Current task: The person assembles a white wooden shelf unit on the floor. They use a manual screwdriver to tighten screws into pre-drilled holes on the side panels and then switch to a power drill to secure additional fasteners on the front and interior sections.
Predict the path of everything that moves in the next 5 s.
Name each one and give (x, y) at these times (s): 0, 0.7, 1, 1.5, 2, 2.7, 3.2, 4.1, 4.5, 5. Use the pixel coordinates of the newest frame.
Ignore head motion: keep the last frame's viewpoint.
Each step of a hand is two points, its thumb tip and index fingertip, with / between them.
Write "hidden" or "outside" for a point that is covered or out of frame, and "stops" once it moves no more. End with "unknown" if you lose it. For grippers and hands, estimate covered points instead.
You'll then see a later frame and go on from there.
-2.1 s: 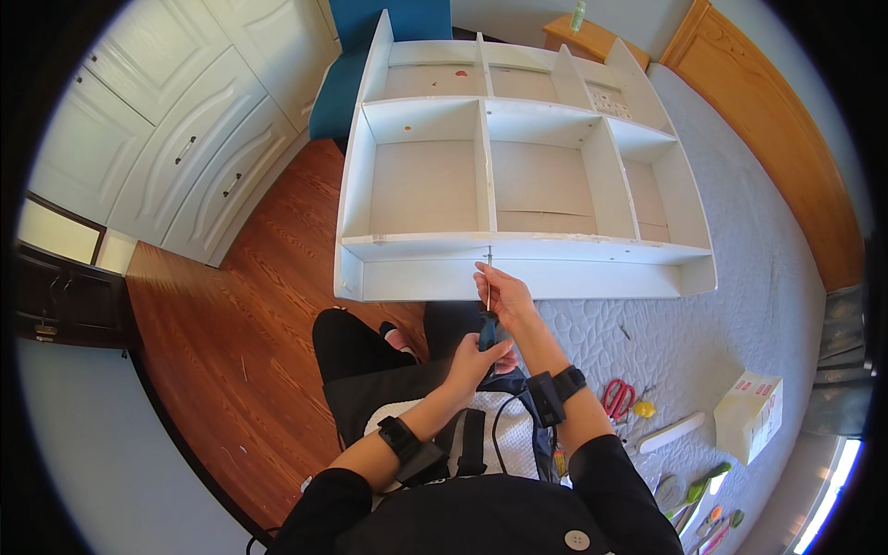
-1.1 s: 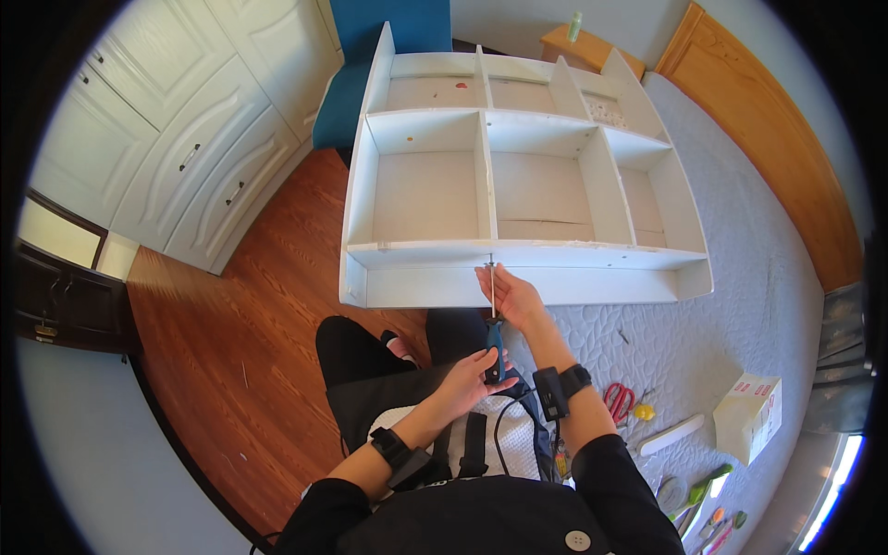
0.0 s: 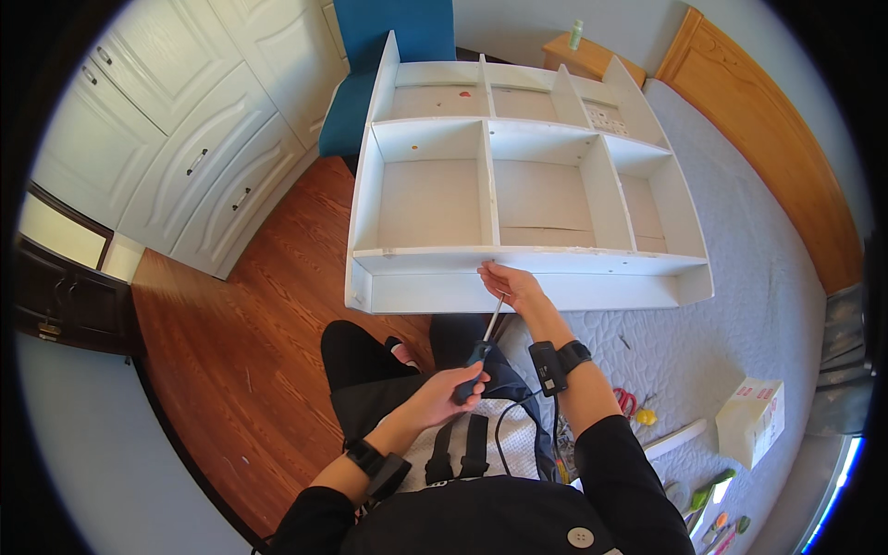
blue-handled screwdriver: (484, 345) (421, 326) (424, 328) (428, 328) (434, 329) (472, 318) (470, 318) (500, 325) (502, 323) (499, 317)
small metal screw: (493, 264) (492, 264) (493, 263) (495, 265) (498, 269) (554, 323) (592, 380) stops
left hand: (476, 362)/(484, 378) (420, 346)/(429, 359) (423, 347)/(432, 360) (428, 348)/(434, 362) (433, 349)/(438, 362) (475, 336)/(472, 351) (473, 334)/(472, 349) (517, 333)/(523, 346) (516, 337)/(515, 351) (509, 327)/(510, 346)
right hand: (491, 263)/(485, 264) (486, 267)/(489, 271) (496, 261)/(484, 263) (494, 262)/(486, 264) (504, 267)/(500, 270) (556, 332)/(564, 335) (518, 322)/(513, 324) (492, 301)/(485, 305) (514, 295)/(502, 312) (506, 304)/(485, 314)

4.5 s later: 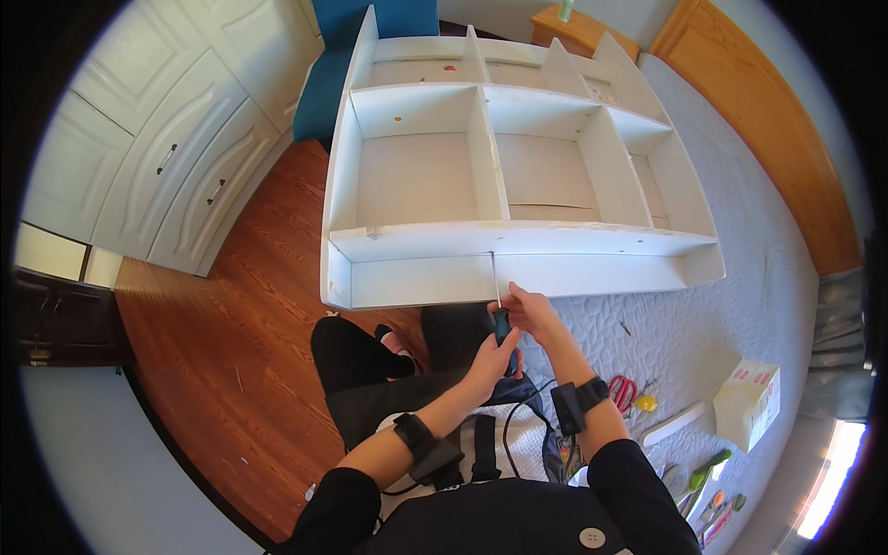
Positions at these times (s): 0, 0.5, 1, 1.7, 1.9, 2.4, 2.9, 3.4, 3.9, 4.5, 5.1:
left hand: (515, 329)/(514, 343) (509, 321)/(511, 341) (521, 328)/(508, 344) (512, 335)/(494, 353) (514, 340)/(507, 350) (519, 341)/(518, 346) (507, 336)/(489, 346) (505, 337)/(502, 345) (517, 340)/(515, 346) (511, 342)/(505, 352) (519, 335)/(508, 343)
right hand: (511, 283)/(499, 301) (504, 295)/(482, 305) (509, 303)/(482, 308) (491, 304)/(480, 316) (497, 307)/(479, 314) (499, 303)/(482, 310) (496, 302)/(479, 308) (485, 308)/(480, 314) (494, 305)/(481, 311) (490, 309)/(480, 312) (502, 310)/(482, 305)

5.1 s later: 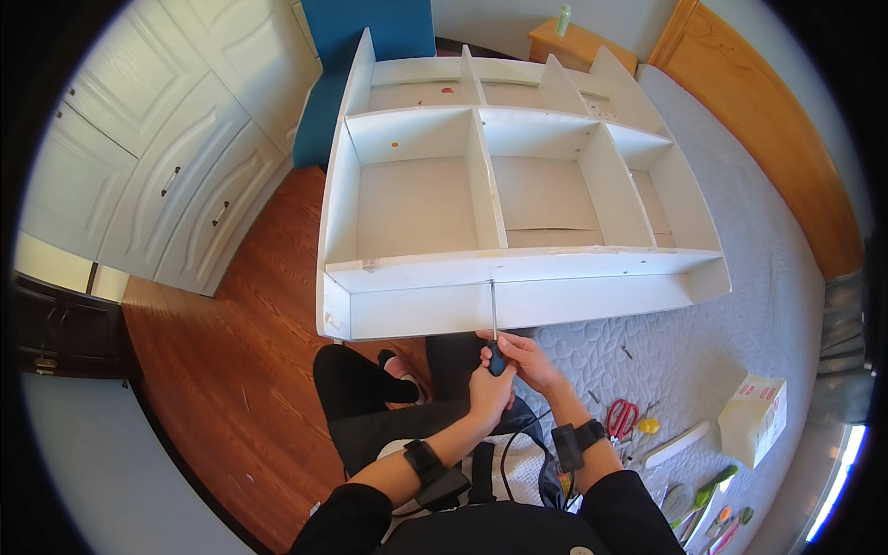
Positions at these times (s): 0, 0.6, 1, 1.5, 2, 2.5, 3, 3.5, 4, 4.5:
left hand: (517, 363)/(506, 371) (512, 363)/(500, 376) (504, 362)/(495, 377) (511, 365)/(506, 374) (512, 360)/(512, 373) (510, 361)/(503, 375) (510, 359)/(504, 372) (506, 359)/(501, 374) (531, 368)/(525, 373) (517, 375)/(503, 386)
right hand: (499, 339)/(480, 334) (494, 338)/(474, 337) (485, 335)/(473, 341) (489, 338)/(476, 329) (496, 325)/(475, 319) (491, 324)/(478, 322) (489, 317)/(477, 319) (494, 315)/(483, 335) (496, 314)/(501, 340) (498, 330)/(476, 339)

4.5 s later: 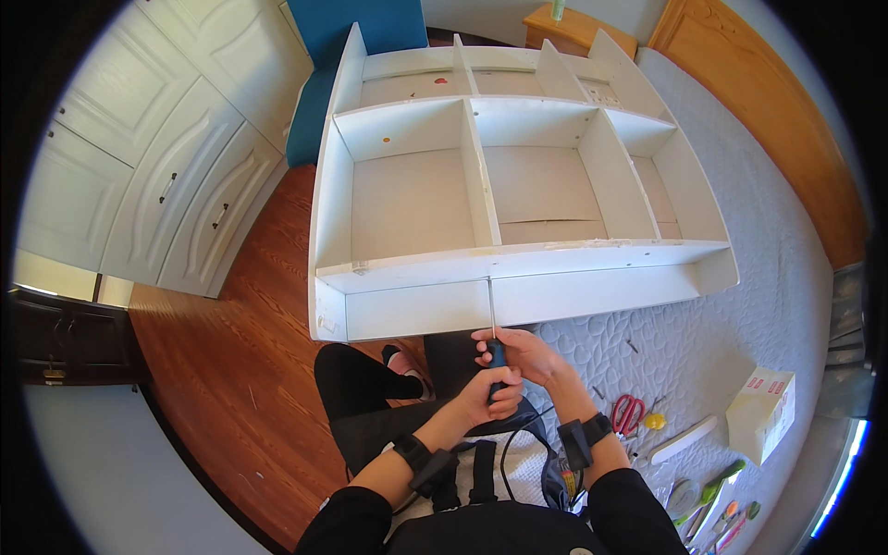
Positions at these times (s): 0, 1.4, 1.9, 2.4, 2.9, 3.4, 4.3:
right hand: (498, 328)/(475, 336) (496, 348)/(487, 355) (496, 345)/(481, 352) (502, 338)/(479, 346) (498, 342)/(497, 356) (499, 340)/(474, 347) (489, 341)/(490, 349)

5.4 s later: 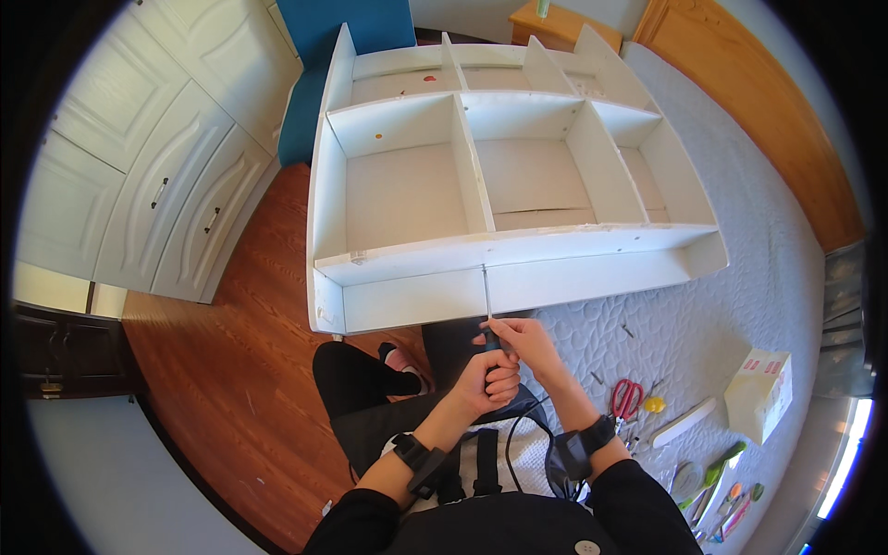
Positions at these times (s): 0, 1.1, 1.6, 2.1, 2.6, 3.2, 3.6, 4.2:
blue-handled screwdriver: (490, 327) (492, 331) (484, 331) (492, 331) (495, 327) (509, 330) (472, 339) (487, 329)
left hand: (508, 360)/(506, 364) (515, 362)/(516, 367) (502, 355)/(502, 362) (466, 370)/(475, 388) (322, 372)/(334, 375) (332, 366)/(345, 373) (481, 338)/(484, 358) (495, 326)/(488, 350)
right hand: (493, 315)/(484, 334) (498, 327)/(480, 335) (492, 332)/(472, 341) (504, 326)/(487, 329) (485, 328)/(484, 343) (522, 342)/(493, 346) (483, 362)/(468, 359) (497, 348)/(486, 357)

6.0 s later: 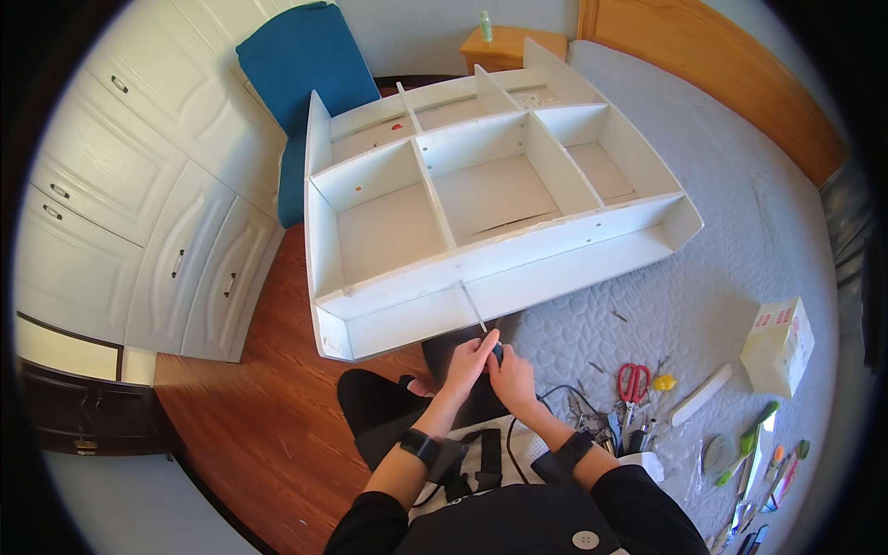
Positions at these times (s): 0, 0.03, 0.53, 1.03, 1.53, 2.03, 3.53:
right hand: (491, 347)/(492, 361) (489, 347)/(488, 361) (496, 347)/(497, 360) (506, 343)/(498, 352) (500, 345)/(496, 353) (503, 345)/(499, 350) (511, 346)/(500, 355)

